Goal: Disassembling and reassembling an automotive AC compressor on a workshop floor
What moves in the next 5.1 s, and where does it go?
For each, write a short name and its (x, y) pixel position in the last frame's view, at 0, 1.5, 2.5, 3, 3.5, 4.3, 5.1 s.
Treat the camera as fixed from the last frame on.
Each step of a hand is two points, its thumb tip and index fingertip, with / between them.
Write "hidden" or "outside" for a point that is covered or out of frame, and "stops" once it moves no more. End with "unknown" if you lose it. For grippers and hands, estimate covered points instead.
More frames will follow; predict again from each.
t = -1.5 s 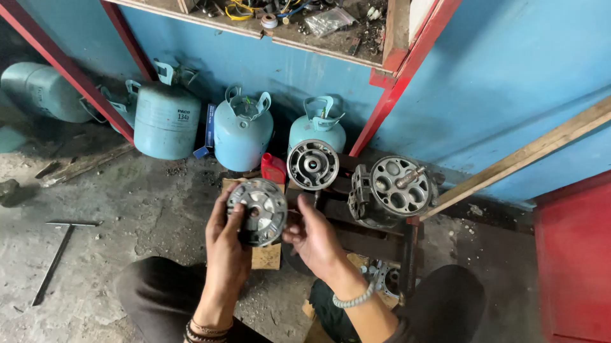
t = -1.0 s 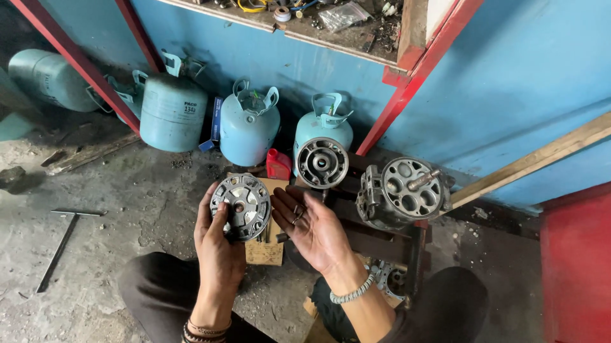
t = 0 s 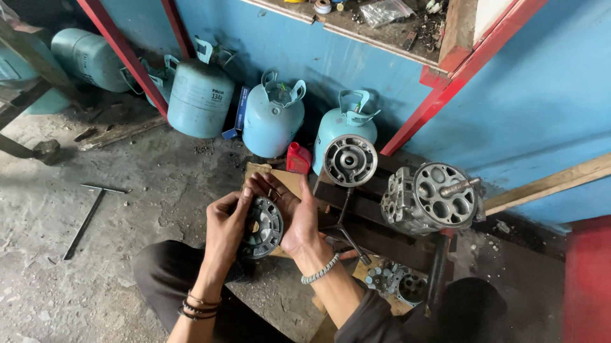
round metal valve plate: (258, 227) (241, 232) (241, 235) (244, 237) (247, 242) (256, 250) (263, 250)
left hand: (248, 190)/(259, 203) (269, 206)/(261, 206) (268, 218)/(261, 211) (263, 212)/(260, 208) (258, 212)/(261, 212) (258, 217)/(265, 220) (266, 218)/(269, 223)
right hand: (306, 177)/(268, 177) (296, 165)/(247, 178) (259, 170)/(257, 178) (257, 169)/(258, 176) (251, 188)/(246, 180) (447, 186)/(459, 198) (436, 178)/(457, 193)

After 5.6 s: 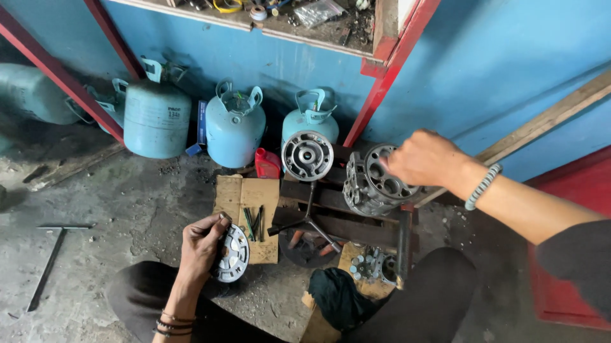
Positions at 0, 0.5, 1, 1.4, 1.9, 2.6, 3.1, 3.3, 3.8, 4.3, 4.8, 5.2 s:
round metal valve plate: (229, 253) (229, 252) (229, 245) (226, 230) (235, 212) (241, 198) (236, 195) (228, 193) (223, 195) (193, 210) (200, 207) (203, 208)
left hand: (225, 223)/(232, 222) (226, 220)/(233, 220) (225, 214)/(229, 215) (218, 204)/(221, 203) (227, 183)/(230, 185) (211, 176)/(217, 179) (214, 181)/(206, 189) (208, 185)/(199, 187) (187, 187)/(195, 187) (175, 194)/(193, 193) (195, 199)/(201, 208) (196, 203)/(204, 211)
right hand: (389, 155)/(409, 160) (381, 160)/(409, 164) (390, 164)/(399, 161) (364, 167)/(370, 162) (245, 202)/(246, 197) (253, 187)/(253, 188) (248, 185)/(248, 188) (238, 183)/(239, 187) (239, 190)/(241, 193) (208, 209)/(209, 212) (223, 209)/(223, 211) (233, 231)/(238, 226)

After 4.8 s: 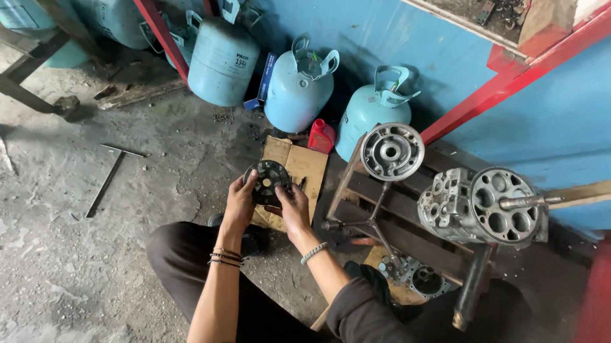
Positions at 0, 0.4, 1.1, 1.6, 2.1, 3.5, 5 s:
round metal valve plate: (267, 182) (263, 181) (260, 198) (266, 208) (262, 212) (272, 222) (272, 222)
left hand: (257, 170)/(261, 180) (252, 171)/(257, 180) (248, 197)/(254, 199) (259, 205)/(259, 207) (260, 215)/(249, 212) (265, 156)/(263, 150) (489, 269)/(502, 208)
right hand: (280, 185)/(280, 186) (284, 208)/(288, 203) (326, 282)/(329, 283) (325, 289)/(329, 298) (327, 292)/(333, 301) (323, 280)/(323, 272) (533, 242)/(544, 226)

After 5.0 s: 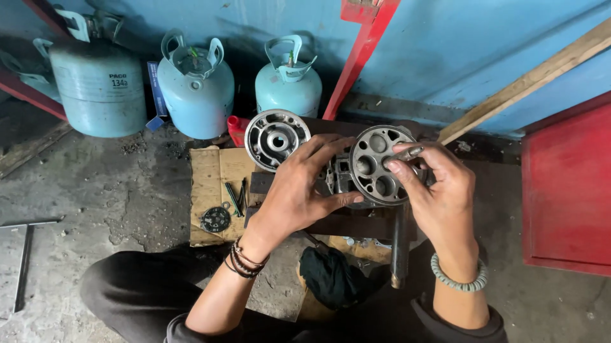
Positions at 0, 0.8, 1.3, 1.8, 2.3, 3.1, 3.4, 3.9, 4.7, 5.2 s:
left hand: (361, 202)/(355, 141) (371, 198)/(363, 135) (379, 200)/(355, 118) (413, 204)/(399, 100) (403, 198)/(391, 107) (380, 202)/(387, 124) (371, 194)/(378, 143) (367, 191)/(374, 149) stops
right hand: (389, 165)/(393, 146) (405, 148)/(400, 141) (440, 178)/(454, 156) (434, 166)/(434, 141) (434, 166)/(432, 144) (408, 191)/(411, 177) (404, 195)/(406, 190) (411, 190)/(409, 185) (417, 194)/(416, 191) (416, 191)/(414, 188)

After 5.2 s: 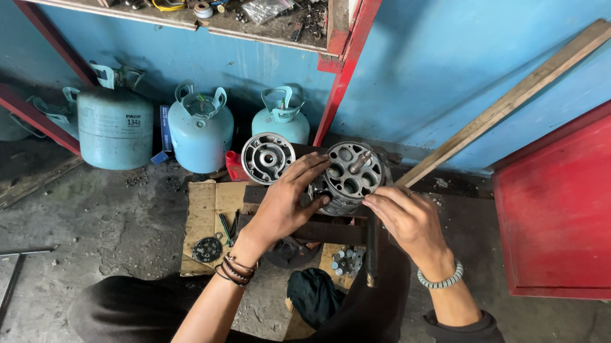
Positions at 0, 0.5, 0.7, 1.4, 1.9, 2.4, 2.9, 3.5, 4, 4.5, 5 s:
AC compressor body with shaft: (349, 175) (349, 175) (349, 175) (349, 175) (352, 175) (341, 172) (318, 174) (320, 186) (337, 191) (351, 193) (363, 179)
left hand: (328, 201)/(331, 163) (328, 201)/(331, 163) (327, 200)/(331, 163) (355, 215)/(342, 146) (368, 207)/(344, 132) (347, 202)/(334, 132) (331, 205)/(319, 139) (314, 209)/(302, 148) (306, 196)/(305, 144) (302, 183)/(326, 177) (319, 157)/(349, 173)
right hand: (370, 201)/(368, 199) (369, 198)/(369, 198) (368, 198)/(367, 198) (406, 194)/(415, 186) (358, 230)/(378, 211) (353, 226)/(377, 209) (358, 218)/(381, 199) (327, 231)/(350, 176) (341, 242)/(379, 165) (357, 234)/(400, 161) (353, 192)/(395, 140)

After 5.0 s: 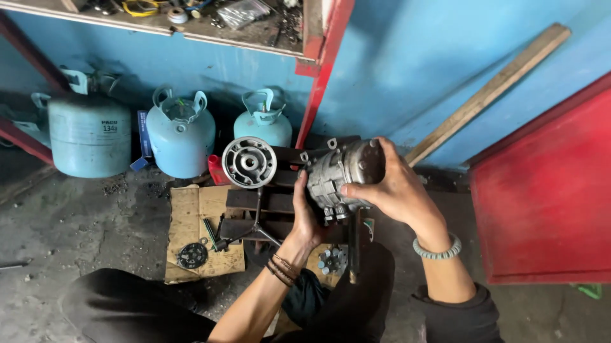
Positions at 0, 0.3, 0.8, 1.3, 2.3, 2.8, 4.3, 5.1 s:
AC compressor body with shaft: (342, 177) (333, 176) (327, 176) (320, 178) (322, 184) (318, 185) (321, 198) (321, 198)
round compressor front housing: (249, 162) (249, 162) (249, 162) (249, 162) (249, 162) (249, 162) (155, 225) (200, 239)
left hand: (299, 158)/(330, 173) (294, 161)/(322, 176) (289, 160)/(313, 178) (280, 167)/(310, 184) (297, 189)/(303, 201) (306, 218)/(314, 225) (136, 235)/(138, 231) (188, 245)/(185, 245)
right hand: (331, 190)/(370, 139) (323, 183)/(356, 140) (311, 182)/(352, 140) (304, 191)/(345, 141) (309, 191)/(343, 153) (311, 204)/(348, 151) (156, 271)/(160, 252) (204, 276)/(206, 265)

